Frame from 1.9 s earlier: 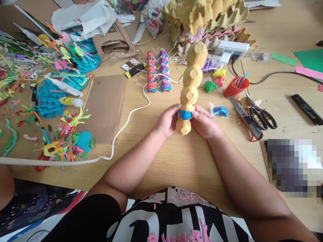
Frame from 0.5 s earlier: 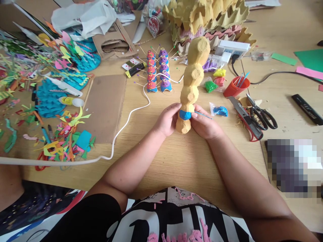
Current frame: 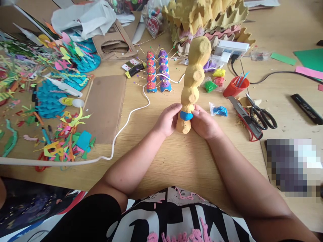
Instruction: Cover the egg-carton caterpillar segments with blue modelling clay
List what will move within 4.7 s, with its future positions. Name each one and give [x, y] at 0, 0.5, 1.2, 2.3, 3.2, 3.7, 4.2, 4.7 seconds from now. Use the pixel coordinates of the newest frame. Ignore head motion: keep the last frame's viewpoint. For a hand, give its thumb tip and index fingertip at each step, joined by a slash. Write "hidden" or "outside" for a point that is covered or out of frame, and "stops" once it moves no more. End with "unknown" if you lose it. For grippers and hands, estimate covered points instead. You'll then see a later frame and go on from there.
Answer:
left hand: [183, 101]/[182, 110] [185, 100]/[181, 111] [186, 101]/[181, 111] [192, 106]/[191, 109] [192, 109]/[194, 109] stops
right hand: [193, 109]/[189, 113] [192, 112]/[187, 111] [189, 113]/[185, 112] [197, 100]/[189, 106] [198, 96]/[191, 105] stops

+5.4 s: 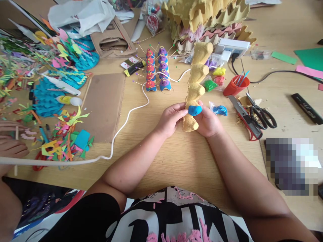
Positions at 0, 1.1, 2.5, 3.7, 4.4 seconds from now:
yellow egg-carton strip with blue clay: [197, 87] [196, 87] [201, 84] [190, 92] [189, 93]
left hand: [190, 109]/[192, 109] [190, 109]/[193, 109] [188, 102]/[188, 102] [182, 98]/[185, 103] [181, 99]/[185, 104]
right hand: [199, 94]/[190, 103] [198, 96]/[191, 103] [207, 92]/[195, 100] [183, 112]/[189, 100] [182, 112]/[187, 103]

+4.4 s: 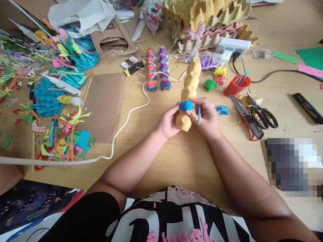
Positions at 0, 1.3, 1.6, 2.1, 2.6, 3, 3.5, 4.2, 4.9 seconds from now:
left hand: [181, 99]/[185, 103] [180, 102]/[185, 103] [181, 101]/[184, 103] [180, 103]/[185, 100] [182, 100]/[184, 103] [183, 96]/[185, 105] [185, 98]/[184, 108] [187, 100]/[185, 110] [189, 103]/[186, 111]
right hand: [183, 112]/[188, 102] [188, 110]/[187, 102] [190, 109]/[188, 102] [186, 113]/[187, 102] [186, 112]/[188, 103] [181, 116]/[188, 102] stops

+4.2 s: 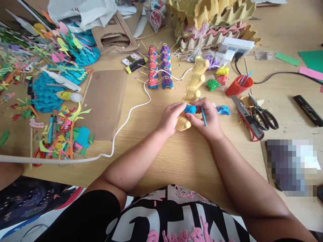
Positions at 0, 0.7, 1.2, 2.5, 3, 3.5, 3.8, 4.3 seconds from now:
thin blue sculpting tool: [204, 115] [204, 115] [204, 115] [209, 108] [208, 110] [208, 106] [208, 109] [209, 110]
left hand: [189, 99]/[186, 109] [191, 102]/[188, 111] [189, 98]/[185, 109] [187, 97]/[184, 108] [188, 100]/[184, 112] [187, 97]/[180, 112] stops
right hand: [182, 116]/[190, 106] [183, 115]/[191, 107] [185, 115]/[190, 106] [198, 105]/[201, 110] [190, 108]/[198, 111] [199, 104]/[202, 107] [195, 107]/[200, 107] [195, 105]/[198, 109]

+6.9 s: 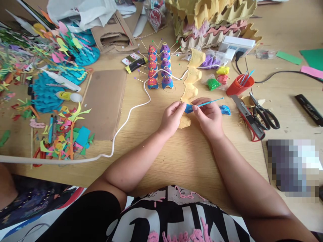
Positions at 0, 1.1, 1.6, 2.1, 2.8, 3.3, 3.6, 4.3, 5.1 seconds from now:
left hand: [188, 100]/[181, 114] [190, 101]/[182, 115] [190, 102]/[182, 116] [192, 103]/[182, 117] [193, 103]/[182, 117] [190, 101]/[181, 115] [189, 99]/[182, 112] [188, 99]/[185, 109] [189, 99]/[186, 109]
right hand: [191, 107]/[194, 107] [192, 106]/[195, 106] [194, 106]/[196, 107] [194, 106]/[196, 107] [194, 106]/[196, 107] [196, 103]/[198, 107] [199, 103]/[200, 107] [195, 106]/[197, 107] [195, 105]/[198, 107]

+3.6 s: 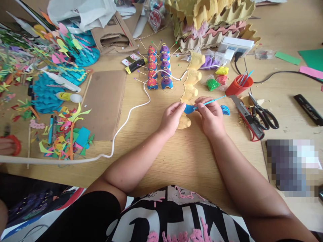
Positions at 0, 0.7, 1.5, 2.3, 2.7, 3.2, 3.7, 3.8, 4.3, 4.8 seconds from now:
left hand: [188, 99]/[182, 112] [187, 99]/[185, 109] [188, 100]/[186, 109] [187, 98]/[186, 107] [186, 99]/[184, 106] [185, 98]/[184, 106] [184, 98]/[184, 106] [184, 98]/[184, 105] [184, 98]/[185, 104] [183, 97]/[186, 103]

